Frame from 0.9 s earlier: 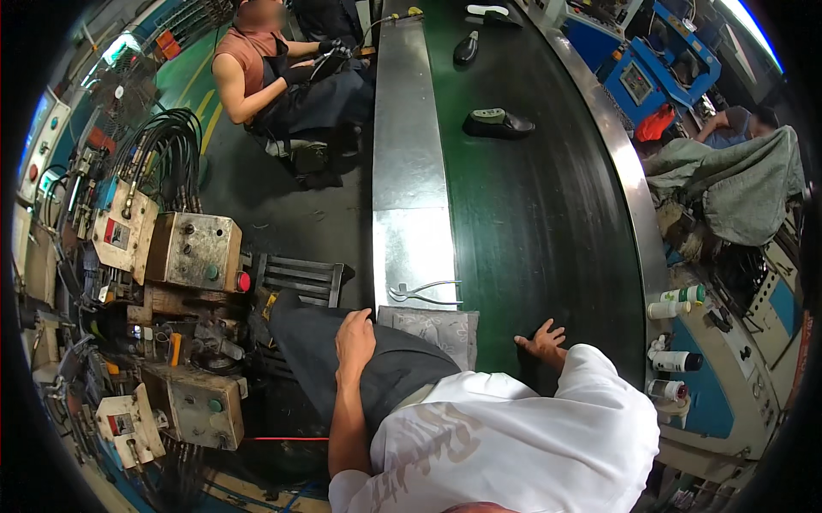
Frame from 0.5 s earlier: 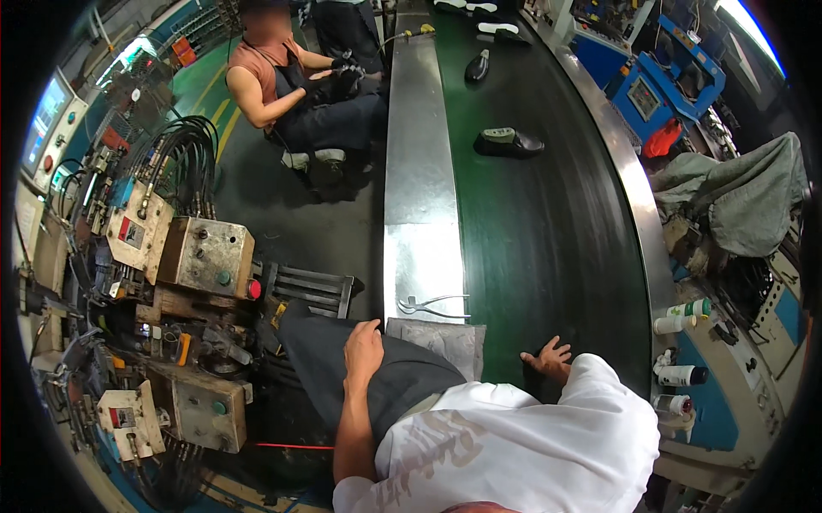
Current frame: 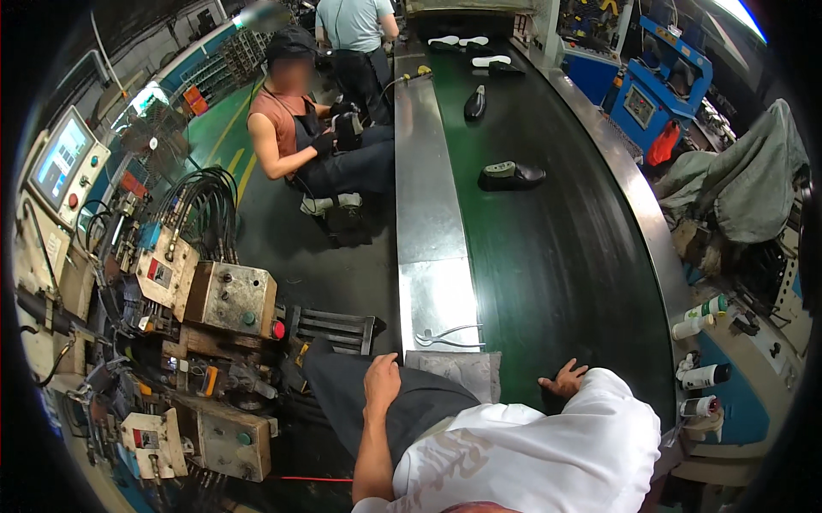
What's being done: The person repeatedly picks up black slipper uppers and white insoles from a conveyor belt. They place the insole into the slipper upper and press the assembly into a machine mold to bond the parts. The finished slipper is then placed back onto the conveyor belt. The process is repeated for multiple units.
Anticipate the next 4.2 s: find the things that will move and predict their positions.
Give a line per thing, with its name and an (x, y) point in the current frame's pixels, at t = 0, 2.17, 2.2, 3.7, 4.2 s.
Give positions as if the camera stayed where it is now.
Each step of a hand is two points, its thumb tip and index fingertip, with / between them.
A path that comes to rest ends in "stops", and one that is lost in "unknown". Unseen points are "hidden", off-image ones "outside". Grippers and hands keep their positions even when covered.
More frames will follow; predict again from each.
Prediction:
right hand: (536, 384)/(575, 361) (534, 378)/(571, 363) (534, 377)/(572, 363) (532, 384)/(571, 371) (531, 392)/(569, 379)

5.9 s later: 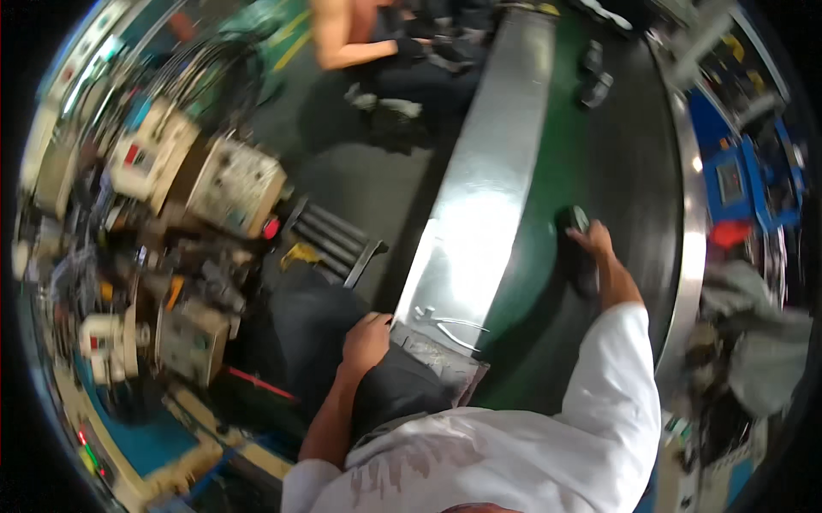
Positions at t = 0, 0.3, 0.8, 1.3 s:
black slipper upper on a last: (579, 246) (551, 320) (322, 403) (274, 423)
left hand: (384, 329)/(386, 319) (385, 330)/(390, 323) (329, 301)/(312, 261) (270, 340)/(265, 326)
right hand: (563, 229)/(581, 221) (554, 306)/(574, 307) (410, 295)/(374, 312) (296, 336)/(293, 322)

